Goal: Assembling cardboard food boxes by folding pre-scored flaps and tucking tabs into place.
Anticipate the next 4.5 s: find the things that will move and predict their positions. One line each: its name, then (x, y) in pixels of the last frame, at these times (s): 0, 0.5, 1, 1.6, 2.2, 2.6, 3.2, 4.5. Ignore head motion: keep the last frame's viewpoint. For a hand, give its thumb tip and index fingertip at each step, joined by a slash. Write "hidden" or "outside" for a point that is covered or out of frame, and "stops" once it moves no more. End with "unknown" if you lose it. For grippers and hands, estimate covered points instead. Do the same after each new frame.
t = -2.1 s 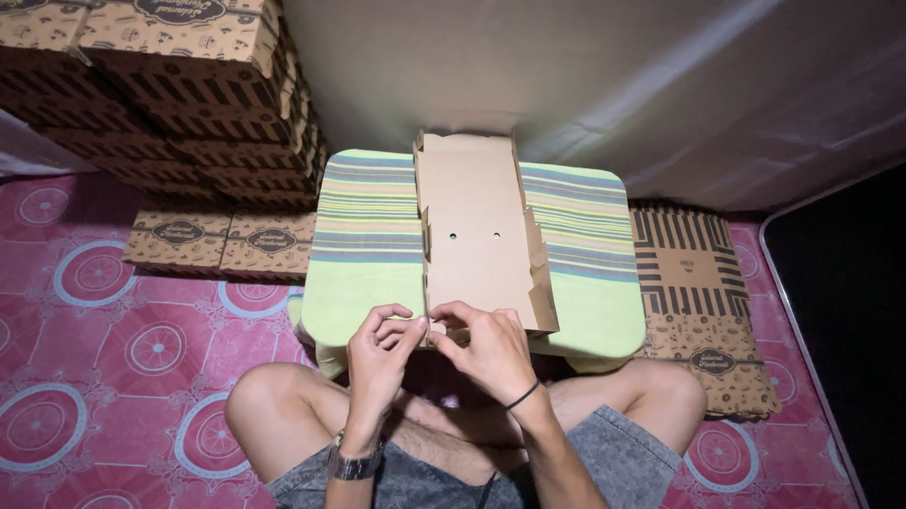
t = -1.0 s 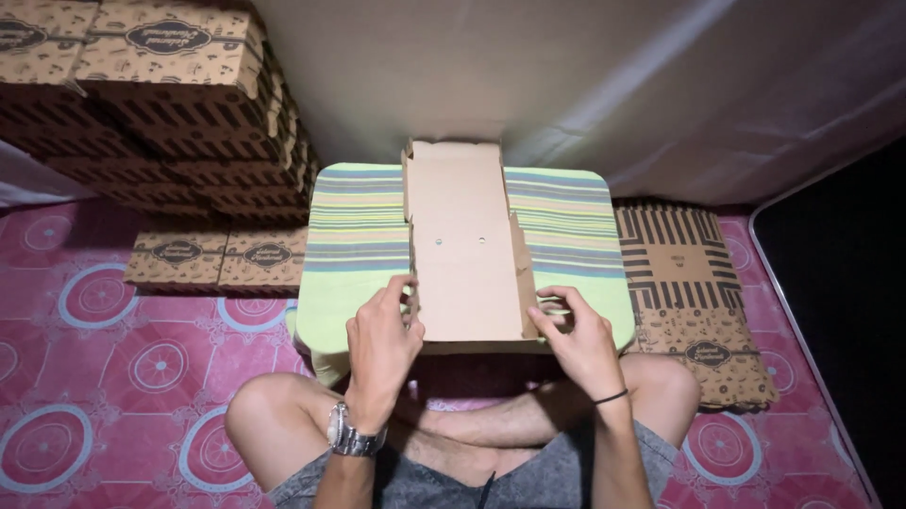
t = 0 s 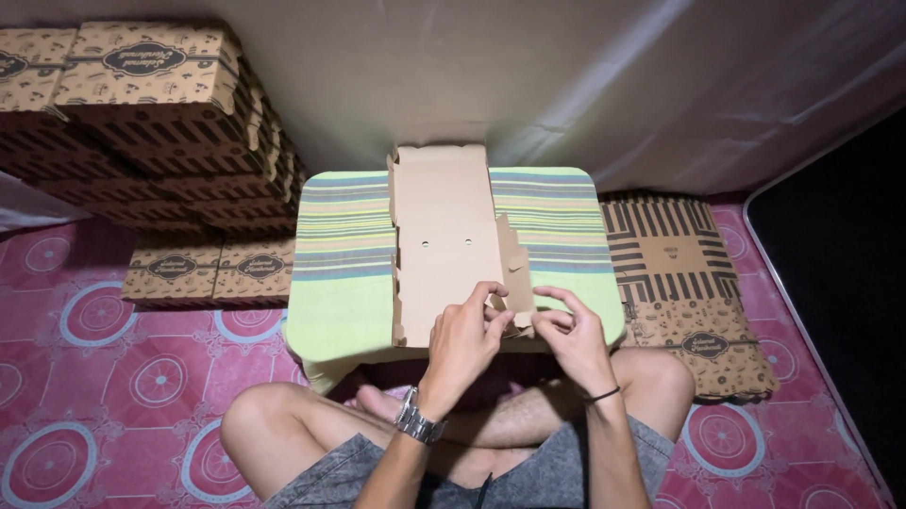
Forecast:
left hand: (505, 316)/(502, 297) (495, 315)/(508, 297) (509, 324)/(504, 300) (509, 322)/(509, 300) (503, 320)/(506, 298) (435, 310)/(413, 277) (408, 341)/(382, 274) (402, 291)/(399, 269)
right hand: (535, 323)/(538, 290) (518, 321)/(533, 292) (524, 320)/(528, 295) (525, 317)/(528, 295) (513, 319)/(519, 310) (526, 328)/(533, 305) (508, 333)/(536, 288) (505, 277)/(512, 254)

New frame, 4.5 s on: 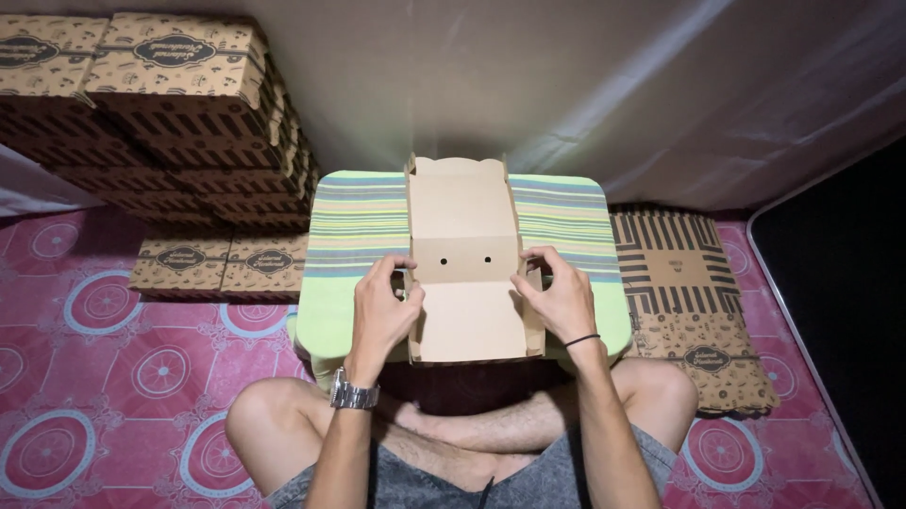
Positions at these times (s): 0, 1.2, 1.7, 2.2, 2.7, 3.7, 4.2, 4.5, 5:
brown cardboard food box: (466, 260) (466, 265) (471, 270) (474, 281) (473, 278) stops
left hand: (415, 290)/(412, 269) (415, 306)/(411, 283) (431, 285)/(408, 269) (422, 277)/(401, 255) (515, 308)/(518, 288) (519, 284)/(522, 285) stops
right hand: (516, 281)/(524, 259) (530, 284)/(525, 244) (524, 270)/(532, 272) (532, 288)/(527, 271) (529, 282)/(526, 266) (540, 288)/(543, 268) (534, 289)/(535, 272) (548, 292)/(543, 269) (531, 282)/(538, 267)

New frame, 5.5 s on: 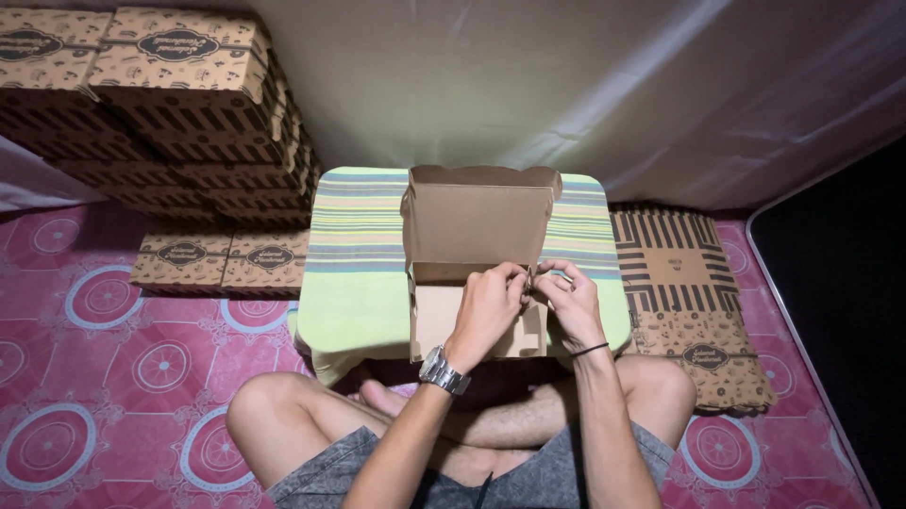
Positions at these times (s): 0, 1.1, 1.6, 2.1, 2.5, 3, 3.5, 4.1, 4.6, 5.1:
left hand: (518, 278)/(529, 280) (522, 283)/(529, 278) (522, 284)/(528, 278) (526, 288)/(530, 277) (517, 288)/(516, 265) (516, 287)/(529, 272) (460, 294)/(470, 282) (426, 286)/(418, 272) (427, 293)/(424, 275) (426, 284)/(412, 270)
right hand: (534, 280)/(540, 267) (532, 282)/(545, 270) (531, 283)/(545, 260) (541, 278)/(544, 265) (540, 280)/(539, 266) (529, 287)/(539, 261) (540, 278)/(555, 256) (527, 278)/(566, 241) (431, 275)/(420, 262) (437, 284)/(432, 267)

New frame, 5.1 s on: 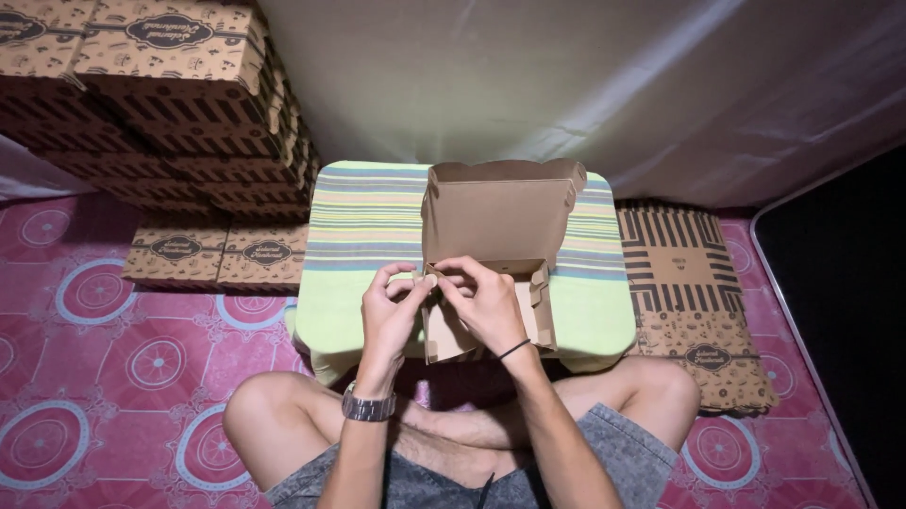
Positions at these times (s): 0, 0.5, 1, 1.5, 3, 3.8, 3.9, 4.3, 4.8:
left hand: (430, 283)/(416, 269) (431, 284)/(411, 271) (421, 280)/(417, 277) (427, 281)/(414, 269) (425, 293)/(409, 237) (456, 270)/(428, 245) (439, 262)/(440, 247) (432, 247)/(422, 227) (440, 247)/(425, 230)
right hand: (442, 284)/(437, 267) (440, 289)/(436, 278) (438, 290)/(438, 276) (438, 291)/(438, 277) (576, 277)/(581, 274) (536, 268)/(555, 245) (549, 252)/(550, 237) (533, 248)/(551, 214) (533, 249)/(537, 212)

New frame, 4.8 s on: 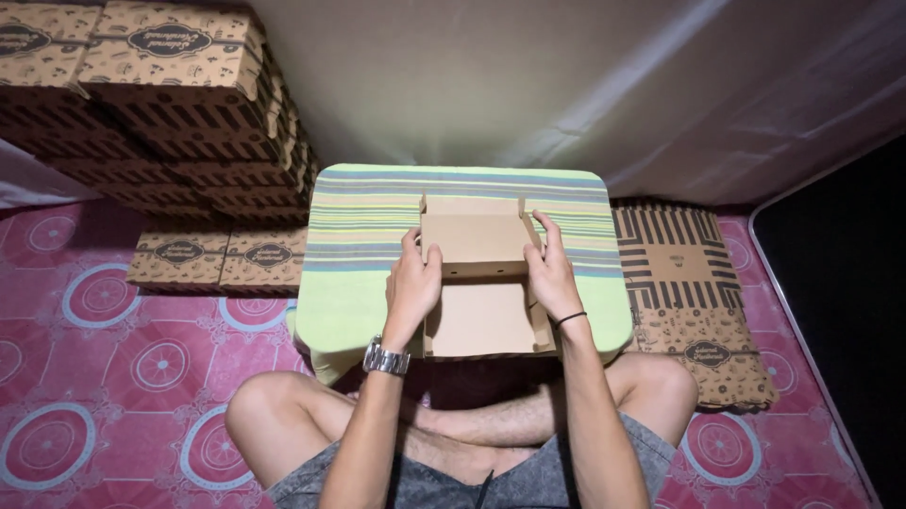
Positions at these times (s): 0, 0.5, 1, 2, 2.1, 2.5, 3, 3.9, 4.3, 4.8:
brown cardboard food box: (480, 273) (486, 273) (484, 273) (483, 282) (483, 285) (483, 284) (482, 285) (492, 294) (508, 304) (493, 289)
left hand: (435, 246)/(421, 230) (420, 239)/(414, 216) (427, 244)/(426, 238) (427, 217)/(426, 182) (405, 223)/(427, 194) (407, 245)/(427, 237) (441, 244)/(443, 231) (492, 258)/(494, 254) (525, 264)/(528, 257) (469, 243)/(473, 233)
right hand: (527, 248)/(531, 212) (540, 244)/(558, 209) (561, 241)/(557, 218) (567, 233)/(574, 201) (568, 239)/(571, 208) (566, 250)/(569, 244) (554, 256)/(563, 231) (538, 253)/(541, 252) (533, 257)/(536, 254) (548, 255)/(556, 230)

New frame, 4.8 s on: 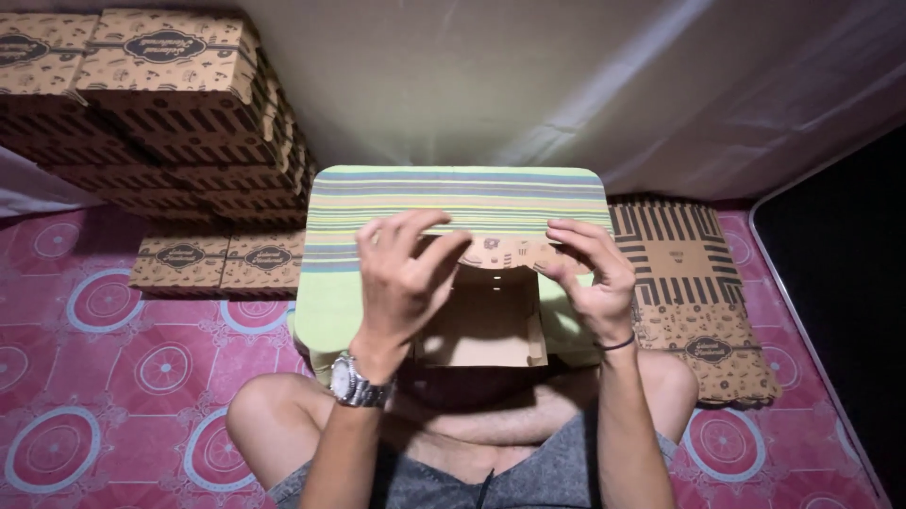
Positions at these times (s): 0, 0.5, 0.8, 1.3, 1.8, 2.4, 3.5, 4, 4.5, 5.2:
brown cardboard food box: (487, 290) (480, 290) (480, 285) (482, 286) (482, 287) (482, 286) (471, 290) (474, 285) (472, 285) (461, 284)
left hand: (463, 244)/(466, 234) (387, 237)/(384, 214) (403, 225)/(381, 229) (398, 222)/(373, 214) (413, 233)/(413, 231) (401, 229)/(406, 229) (573, 249)/(584, 252) (552, 238)/(553, 255) (540, 249)/(553, 257) (542, 272)/(535, 264)
right hand: (542, 254)/(549, 229) (577, 246)/(583, 237) (567, 245)/(586, 230) (583, 239)/(590, 228) (568, 233)/(588, 232) (567, 235)/(578, 229) (561, 248)/(577, 240) (567, 247)/(572, 233) (542, 263)/(565, 239) (537, 265)/(554, 248)

